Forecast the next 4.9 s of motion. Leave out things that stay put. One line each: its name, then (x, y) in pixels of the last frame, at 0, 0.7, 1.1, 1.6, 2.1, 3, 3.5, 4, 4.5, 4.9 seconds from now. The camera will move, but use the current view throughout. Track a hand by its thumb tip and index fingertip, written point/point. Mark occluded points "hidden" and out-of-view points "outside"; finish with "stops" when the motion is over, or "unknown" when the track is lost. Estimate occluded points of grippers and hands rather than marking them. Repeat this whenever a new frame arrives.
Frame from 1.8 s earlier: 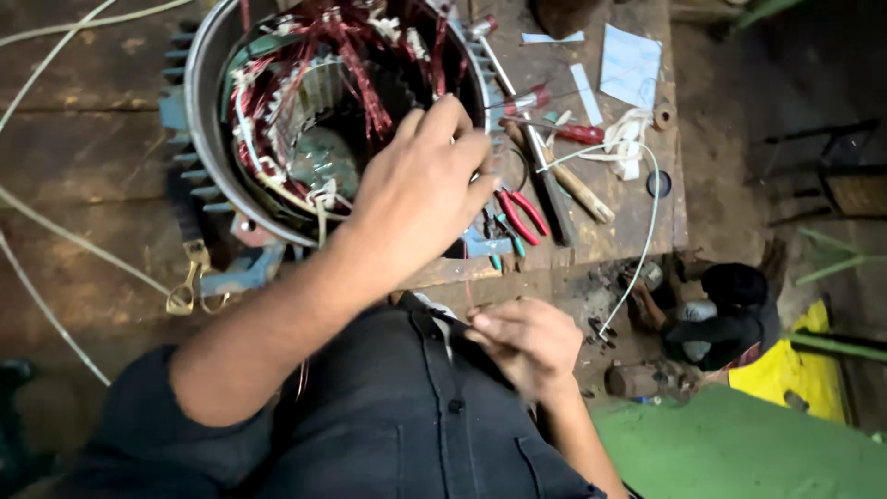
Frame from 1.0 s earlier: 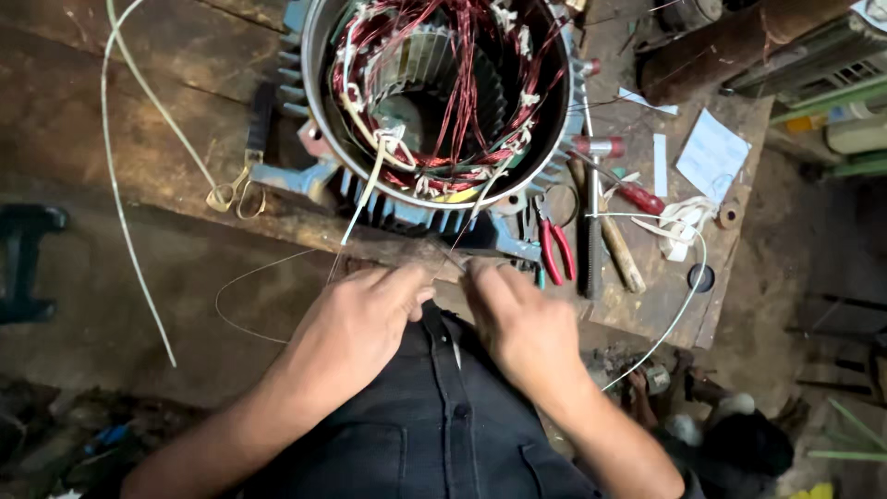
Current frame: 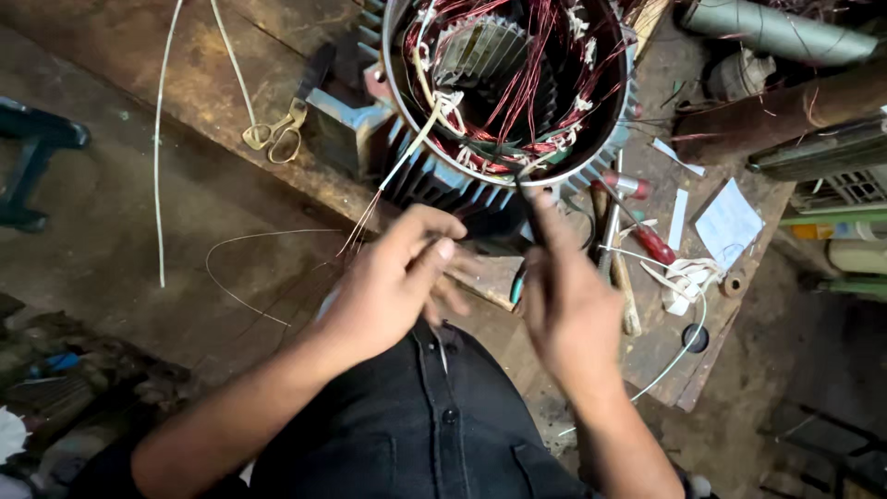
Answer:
dark flat knife blade: (529, 211) (516, 208) (520, 230) (460, 242) (543, 222) (455, 233) (534, 225) (481, 209) (465, 214) (522, 231)
thin copper lead wire: (478, 208) (485, 234) (480, 216) (486, 234) (466, 207) (466, 210) (481, 209) (465, 214) (464, 212) (468, 220)
left hand: (442, 255)/(457, 240) (433, 296)/(434, 280) (473, 277)/(492, 267) (435, 295)/(453, 271) (445, 247)/(452, 244) (421, 260)/(427, 259) (460, 283)/(474, 243) (407, 212)/(418, 248) (408, 212)/(421, 247) (431, 227)/(438, 266)
right hand: (529, 270)/(537, 215) (509, 272)/(505, 222) (529, 273)/(538, 224) (500, 293)/(491, 233) (543, 269)/(558, 219) (481, 281)/(483, 229) (536, 269)/(554, 221) (475, 264)/(495, 209) (477, 269)/(494, 202) (521, 285)/(538, 234)

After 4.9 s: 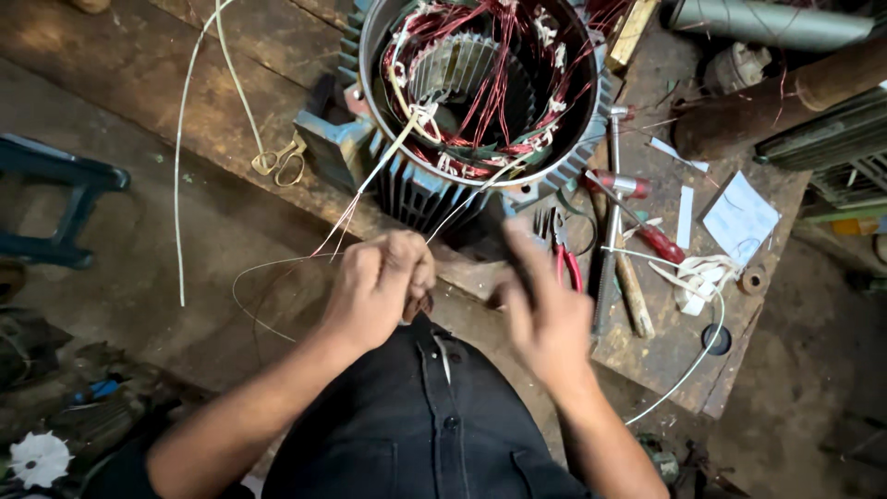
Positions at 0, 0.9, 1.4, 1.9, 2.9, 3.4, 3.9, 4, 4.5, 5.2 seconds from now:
dark flat knife blade: (502, 229) (495, 198) (455, 240) (454, 238) (441, 239) (543, 218) (454, 236) (494, 214) (509, 219) (482, 243)
thin copper lead wire: (448, 220) (461, 241) (469, 228) (452, 220) (463, 224) (430, 193) (468, 222) stops
left hand: (410, 229)/(425, 268) (422, 290)/(432, 274) (437, 280)/(448, 268) (411, 285)/(426, 258) (417, 288)/(431, 268) (444, 240)/(458, 222) (422, 291)/(431, 266) (425, 292)/(430, 270) (439, 280)/(455, 252) (423, 291)/(439, 258)
right hand: (506, 281)/(517, 230) (502, 268)/(495, 215) (488, 294)/(477, 246) (484, 287)/(467, 230) (489, 290)/(470, 234) (553, 264)/(562, 212) (491, 284)/(478, 228) (502, 271)/(494, 222) (519, 273)/(517, 215) (510, 293)/(509, 247)

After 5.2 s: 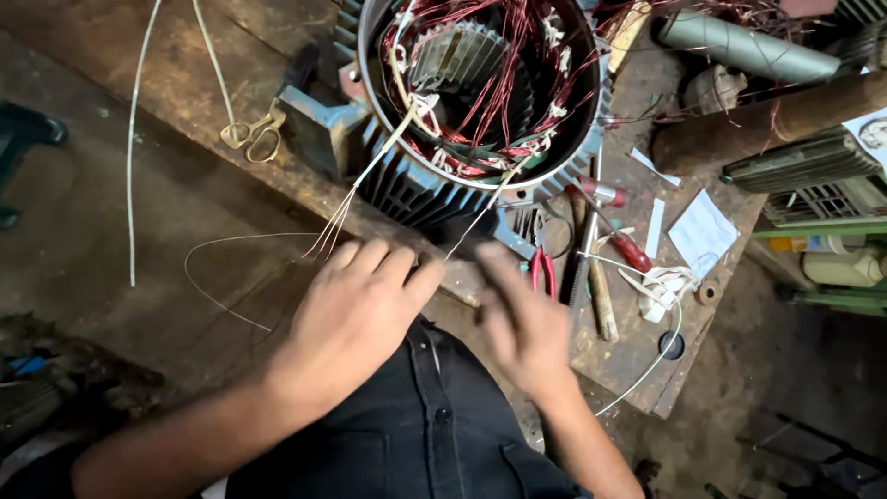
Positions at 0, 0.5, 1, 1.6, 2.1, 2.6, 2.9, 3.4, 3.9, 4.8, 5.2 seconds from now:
dark flat knife blade: (471, 247) (604, 215) (560, 279) (462, 312) (372, 341) (469, 213) (472, 203) (475, 214) (434, 228) (437, 221) (531, 213)
thin copper lead wire: (468, 230) (502, 191) (524, 231) (489, 231) (464, 219) (436, 212) (441, 207) (440, 226) (443, 214) (454, 213) (438, 202)
left hand: (410, 294)/(429, 261) (466, 248)/(475, 210) (487, 232)/(516, 208) (512, 160)/(507, 147) (449, 231)/(454, 240) (372, 243)/(390, 238) (374, 246)/(397, 233) (417, 255)/(426, 264) (381, 271)/(411, 238) (383, 275)/(421, 242) (417, 266)/(436, 255)
right hand: (494, 299)/(499, 254) (550, 211)/(544, 208) (527, 247)/(528, 244) (476, 271)/(487, 273) (395, 328)/(403, 285) (463, 274)/(472, 220) (461, 284)/(463, 216) (484, 278)/(488, 217) (472, 286)/(459, 218) (477, 281)/(465, 216) (518, 272)/(532, 218)

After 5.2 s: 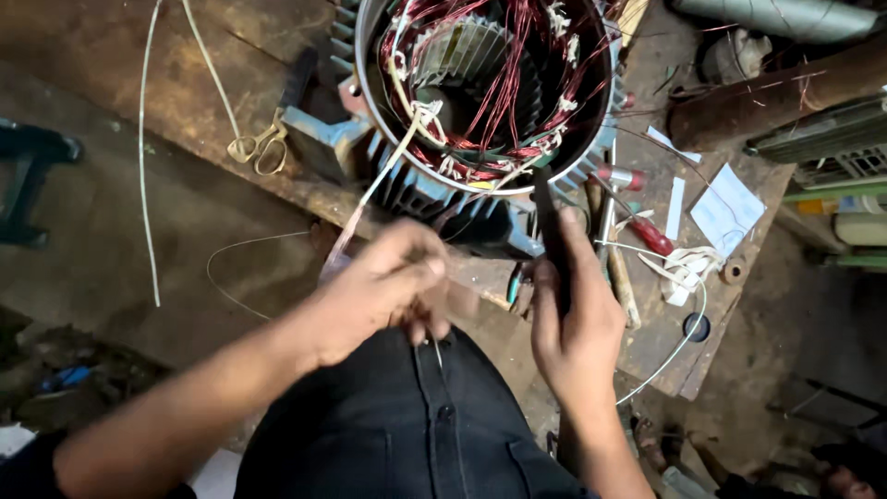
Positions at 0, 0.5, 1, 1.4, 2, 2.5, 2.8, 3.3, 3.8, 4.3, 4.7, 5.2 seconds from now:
dark flat knife blade: (549, 219) (494, 209) (468, 229) (492, 206) (441, 230) (428, 253) (539, 216) (481, 227) (498, 210) (471, 237) (464, 228) (547, 220)
thin copper lead wire: (452, 212) (457, 228) (447, 218) (446, 229) (478, 225) (469, 227) (474, 203) (464, 225) (472, 224) (485, 218) (468, 219) (470, 224)
left hand: (435, 280)/(453, 266) (395, 289)/(428, 261) (417, 252)/(420, 241) (413, 281)/(402, 262) (410, 296)/(436, 265) (402, 289)/(409, 273) (430, 284)/(449, 254) (409, 302)/(423, 281) (409, 294)/(445, 265) (432, 297)/(446, 275) (400, 291)/(430, 254) (439, 278)/(450, 262)
right hand: (538, 280)/(551, 226) (501, 298)/(484, 229) (489, 275)/(491, 219) (483, 280)/(482, 222) (490, 288)/(483, 229) (472, 304)/(458, 245) (534, 279)/(545, 222) (486, 295)/(480, 233) (500, 277)/(501, 221) (498, 293)/(493, 241) (473, 288)/(472, 222) (531, 279)/(550, 221)

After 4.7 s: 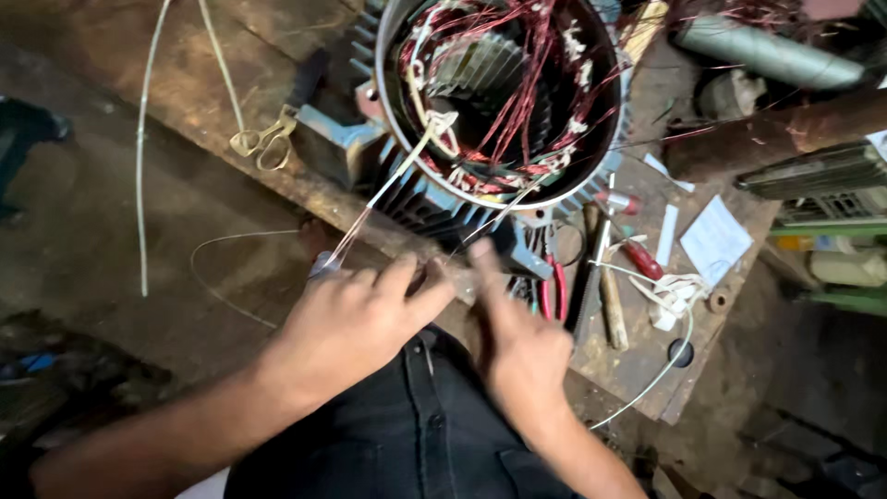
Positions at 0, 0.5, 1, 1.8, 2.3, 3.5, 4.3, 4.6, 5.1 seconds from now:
dark flat knife blade: (468, 243) (552, 242) (507, 252) (466, 249) (475, 259) (422, 381) (508, 243) (468, 320) (553, 245)
thin copper lead wire: (474, 234) (475, 239) (481, 243) (472, 251) (468, 257) (501, 250) (474, 256) (477, 250) (480, 238)
left hand: (401, 301)/(434, 267) (440, 291)/(452, 276) (444, 298)/(439, 271) (425, 321)/(437, 295) (413, 312)/(407, 300) (497, 261)/(510, 241) (432, 298)/(444, 299) (441, 302)/(456, 286) (467, 270)/(484, 269)
right hand: (473, 303)/(478, 237) (532, 297)/(555, 242) (518, 306)/(527, 253) (486, 305)/(486, 242) (503, 302)/(502, 249) (451, 360)/(449, 339) (516, 304)/(519, 257) (476, 324)/(471, 284) (552, 287)/(571, 254)

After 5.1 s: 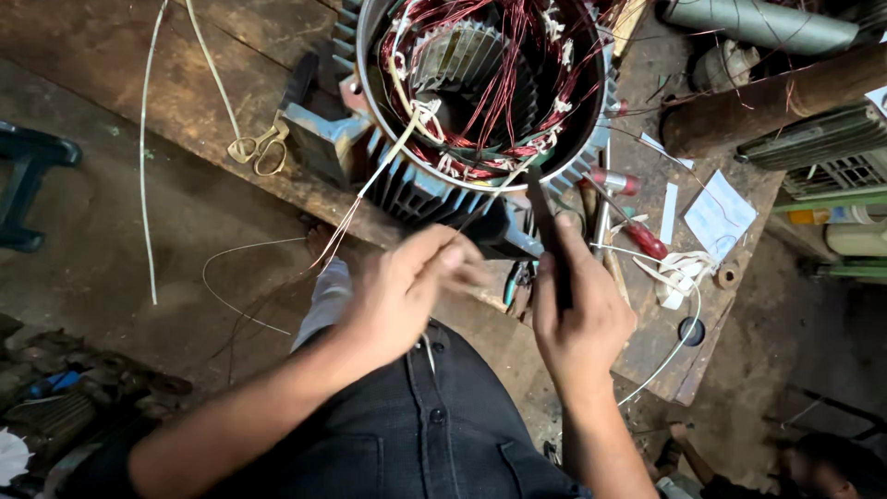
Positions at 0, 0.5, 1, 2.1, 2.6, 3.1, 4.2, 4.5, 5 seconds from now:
dark flat knife blade: (545, 222) (495, 209) (478, 224) (493, 204) (459, 225) (440, 249) (450, 229) (468, 220) (448, 227)
left hand: (460, 251)/(478, 250) (405, 288)/(420, 272) (401, 287)/(434, 251) (411, 292)/(432, 259) (412, 278)/(432, 252) (438, 271)/(433, 264) (426, 272)/(438, 246) (413, 296)/(438, 263) (416, 279)/(443, 252)
right hand: (547, 264)/(563, 228) (506, 263)/(502, 222) (509, 287)/(493, 238) (500, 263)/(500, 218) (489, 290)/(481, 239) (471, 301)/(460, 258) (486, 288)/(481, 237) (490, 286)/(478, 238) (481, 293)/(473, 239)

